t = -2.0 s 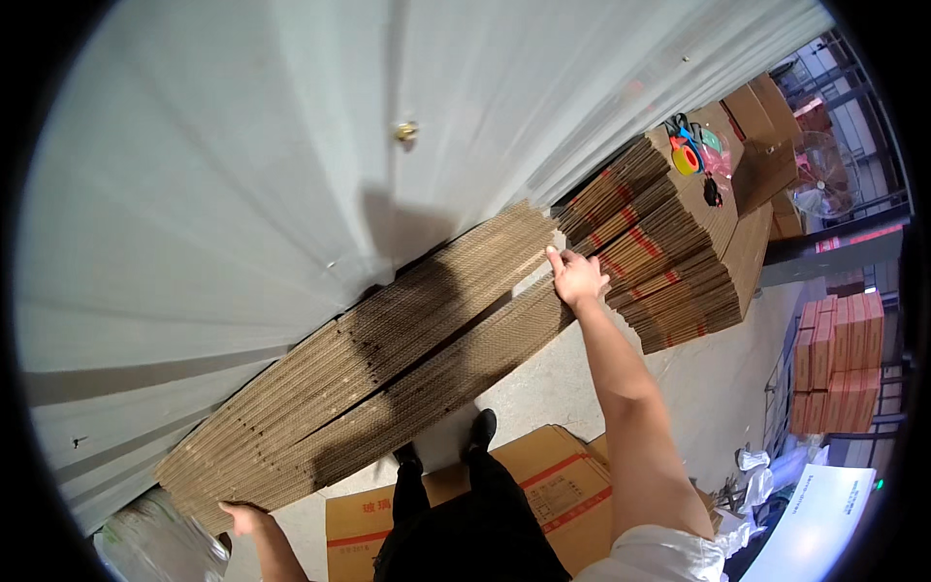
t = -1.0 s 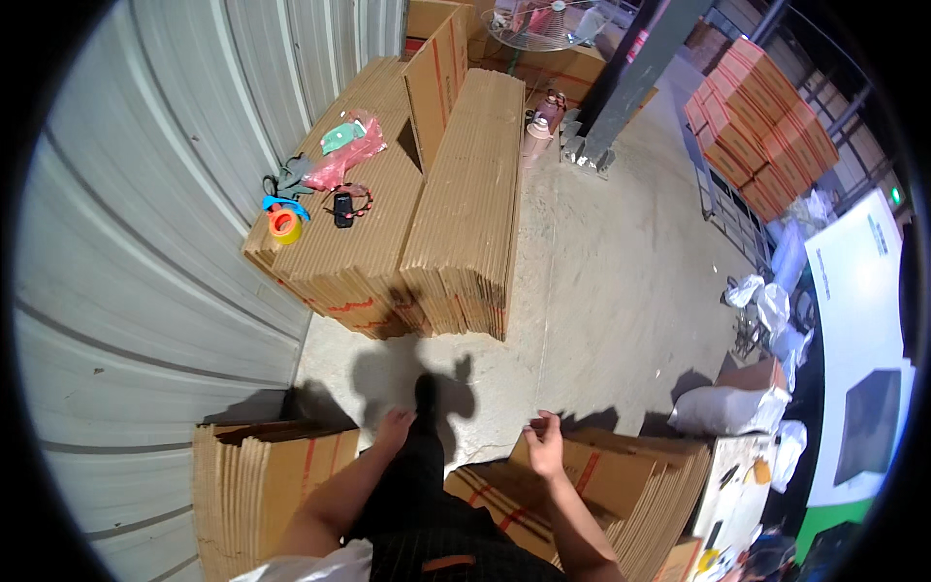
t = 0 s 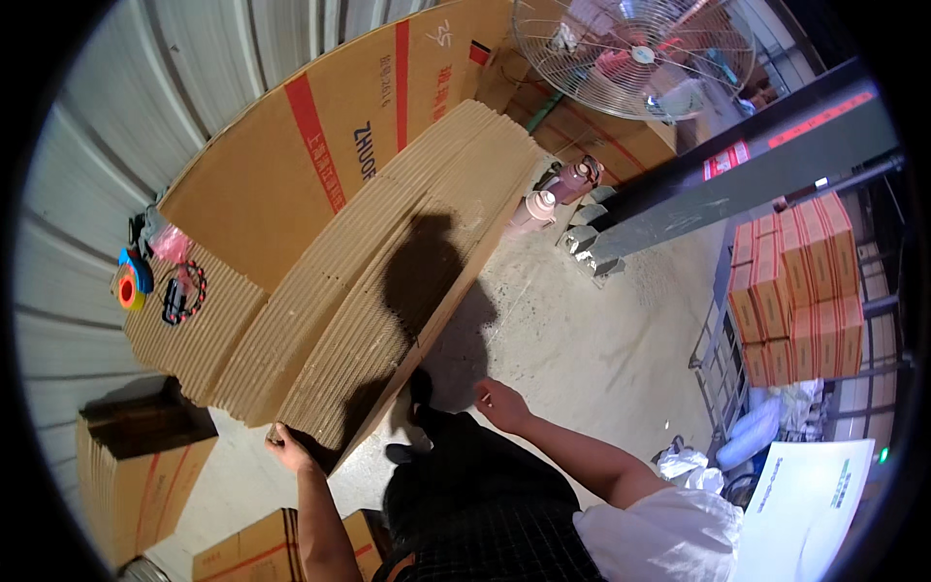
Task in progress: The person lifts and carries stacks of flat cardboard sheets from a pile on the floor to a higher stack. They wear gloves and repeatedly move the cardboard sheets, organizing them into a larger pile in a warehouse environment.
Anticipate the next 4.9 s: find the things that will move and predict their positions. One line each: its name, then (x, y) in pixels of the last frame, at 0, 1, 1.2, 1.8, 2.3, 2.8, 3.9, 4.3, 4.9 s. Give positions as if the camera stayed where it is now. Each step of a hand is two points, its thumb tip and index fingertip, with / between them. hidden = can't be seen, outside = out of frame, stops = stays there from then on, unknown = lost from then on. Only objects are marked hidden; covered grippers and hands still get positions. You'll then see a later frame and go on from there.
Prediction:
bundle of flat cardboard boxes: (407, 298) (429, 336) (424, 345) (368, 392) (254, 464) (204, 501) (143, 523) (147, 528) (158, 471)
left hand: (276, 423)/(266, 434) (410, 452)/(388, 435) (400, 438)/(388, 430) (392, 426)/(388, 418) (245, 506)/(249, 505) (189, 546)/(189, 542) outside outside outside
right hand: (477, 403)/(479, 388) (397, 380)/(348, 357) (398, 367)/(352, 357) (401, 379)/(363, 366) (267, 505)/(234, 487) (197, 520)/(172, 502) (138, 552)/(121, 537) (141, 552)/(125, 540) (192, 506)/(173, 483)

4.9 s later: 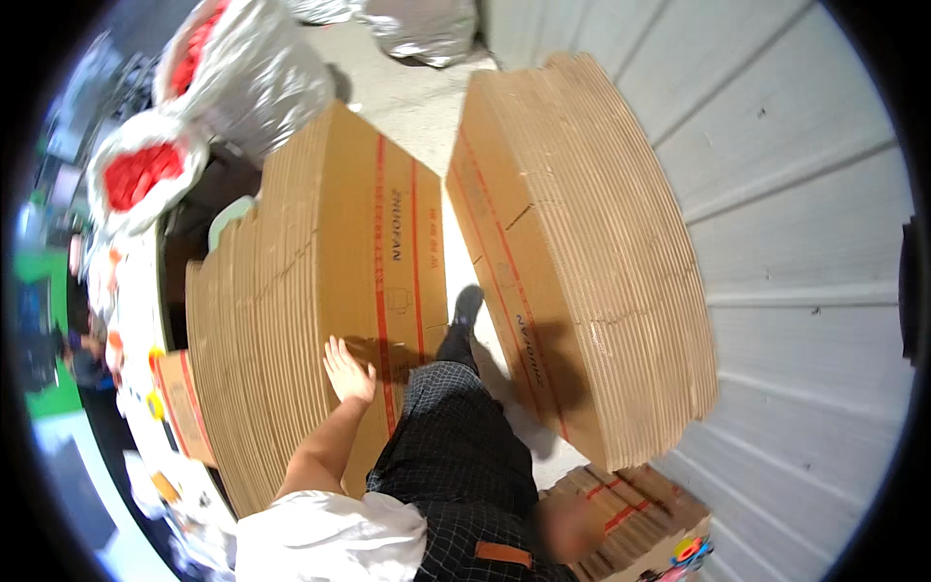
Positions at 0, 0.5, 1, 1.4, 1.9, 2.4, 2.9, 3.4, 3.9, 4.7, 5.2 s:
single flat printed cardboard box: (516, 276) (516, 276) (518, 289) (603, 327) (635, 294) (589, 266) stops
bundle of flat cardboard boxes: (342, 276) (342, 276) (342, 276) (342, 276) (342, 276) (342, 276) (344, 357) (334, 385) (379, 379) (431, 325) (419, 296)
left hand: (370, 366)/(339, 340) (383, 445)/(347, 428) (371, 458)/(338, 446) (382, 456)/(352, 447) (388, 462)/(364, 453) (392, 472)/(365, 477) (318, 495)/(325, 489) (341, 505)/(351, 506) (392, 488)/(412, 480) (438, 415)/(419, 397) (430, 401)/(442, 350)
right hand: (548, 506)/(577, 494) (564, 445)/(604, 421) (572, 459)/(580, 458) (768, 419)/(783, 428) (654, 82)/(662, 64) (508, 460)/(472, 446) (492, 518)/(492, 494) (384, 468)/(413, 443) (432, 472)/(453, 439) (489, 441)/(531, 410) (501, 430)/(544, 401)

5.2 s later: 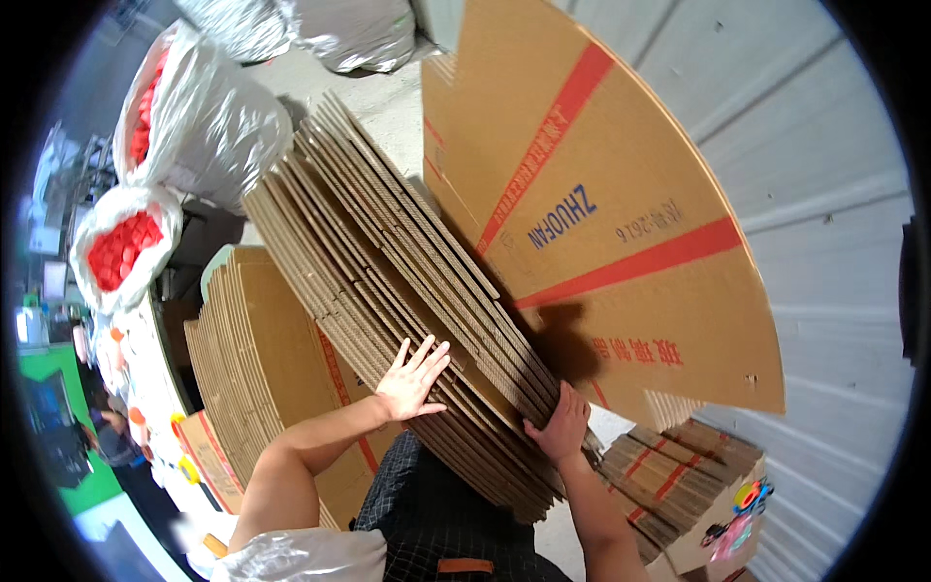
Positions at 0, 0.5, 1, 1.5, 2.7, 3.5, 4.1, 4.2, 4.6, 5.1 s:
bundle of flat cardboard boxes: (407, 306) (422, 329) (452, 312) (490, 263) (515, 266) stops
thick bundle of flat cardboard boxes: (262, 371) (262, 371) (262, 371) (262, 371) (300, 508) (327, 524) (346, 483) (341, 486) (333, 452) (285, 418)
left hand: (445, 410)/(445, 355) (405, 402)/(415, 362) (445, 374)/(457, 328) (466, 427)/(450, 394) (318, 554)/(314, 554) (355, 556)/(368, 550) (388, 547)/(407, 540) (396, 539)/(417, 531) (342, 496)/(366, 484) (306, 440)/(299, 411)
right hand: (527, 423)/(565, 383) (503, 433)/(521, 405) (533, 421)/(556, 397) (575, 410)/(618, 388) (409, 550)/(413, 528) (423, 546)/(436, 528) (461, 541)/(477, 519) (468, 533)/(489, 509) (425, 492)/(467, 474) (365, 432)/(381, 400)

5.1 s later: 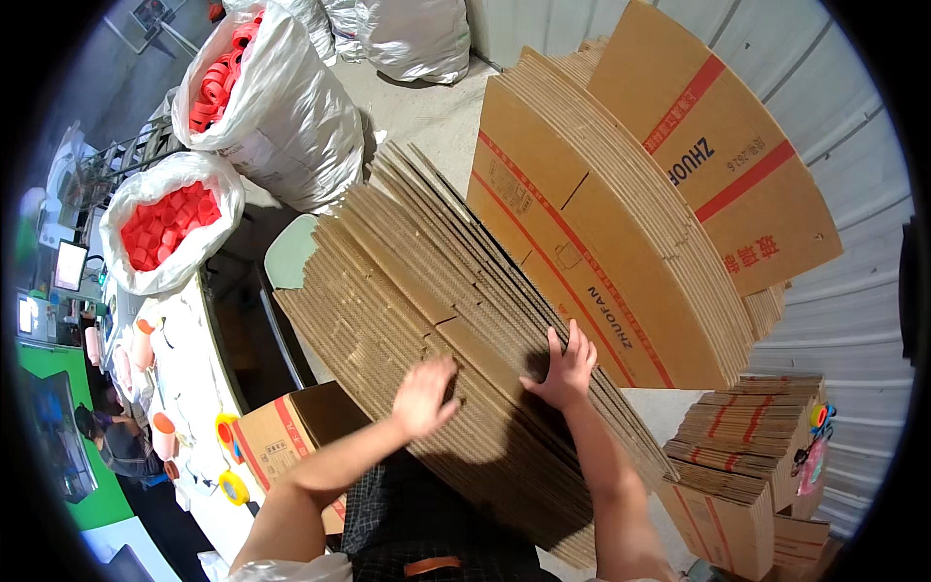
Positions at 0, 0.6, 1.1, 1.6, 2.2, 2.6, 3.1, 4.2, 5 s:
thick bundle of flat cardboard boxes: (458, 356) (478, 354) (477, 352) (515, 346) (537, 341) (557, 356) (559, 329) (460, 256) (460, 256)
left hand: (458, 399)/(451, 364) (419, 327)/(409, 311) (427, 267)/(407, 256) (447, 235)/(440, 225) (493, 202)/(498, 188) (707, 353)/(727, 327) (694, 321)/(709, 287) outside outside
right hand: (524, 379)/(555, 328) (517, 365)/(549, 320) (506, 337)/(535, 304) (550, 302)/(579, 280) (575, 503)/(573, 521) (643, 502)/(642, 483) (616, 483)/(613, 473) outside outside

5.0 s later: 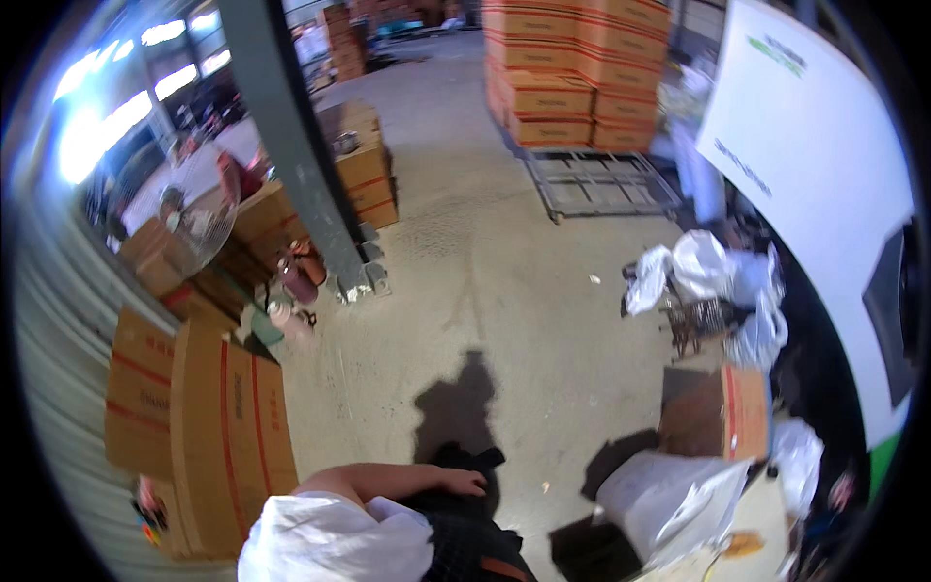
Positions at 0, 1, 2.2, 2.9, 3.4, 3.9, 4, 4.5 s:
pair of grey-green work gloves: (111, 500) (111, 500) (111, 500) (111, 509) (137, 499) (211, 467) (245, 430) (362, 271)
left hand: (468, 500)/(468, 491) (426, 478)/(437, 485) (150, 540)/(146, 542) (123, 527)/(118, 523) (182, 551)/(179, 547) (233, 476)/(220, 464) (252, 445)/(246, 432) (348, 292)/(352, 274)
right hand: (541, 521)/(540, 520) (426, 339)/(433, 337) (151, 523)/(147, 517) (125, 504)/(124, 501) (188, 542)/(193, 545) (270, 474)/(270, 475) (278, 442)/(282, 447) (351, 298)/(355, 298)

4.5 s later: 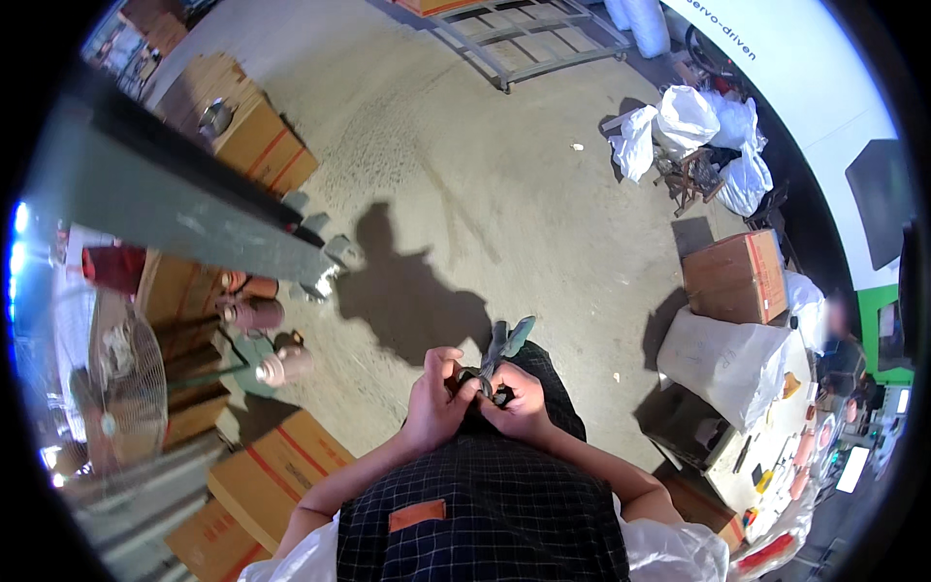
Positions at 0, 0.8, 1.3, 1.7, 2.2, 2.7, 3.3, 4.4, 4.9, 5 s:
pair of grey-green work gloves: (498, 364) (354, 23) outside (251, 1) (228, 3) (182, 50) (144, 79) (96, 177) (81, 210) (79, 218)
left hand: (466, 380)/(452, 352) (349, 26)/(353, 23) outside (245, 9)/(254, 7) (222, 10)/(224, 11) (183, 47)/(185, 47) (147, 79)/(146, 81) (94, 172)/(97, 173) (79, 203)/(82, 201) (74, 211)/(78, 209)
right hand: (480, 389)/(492, 389) (354, 18)/(352, 20) outside outside outside (185, 39)/(182, 42) (147, 72)/(143, 73) (94, 175)/(100, 176) (81, 209)/(83, 212) (78, 214)/(82, 221)

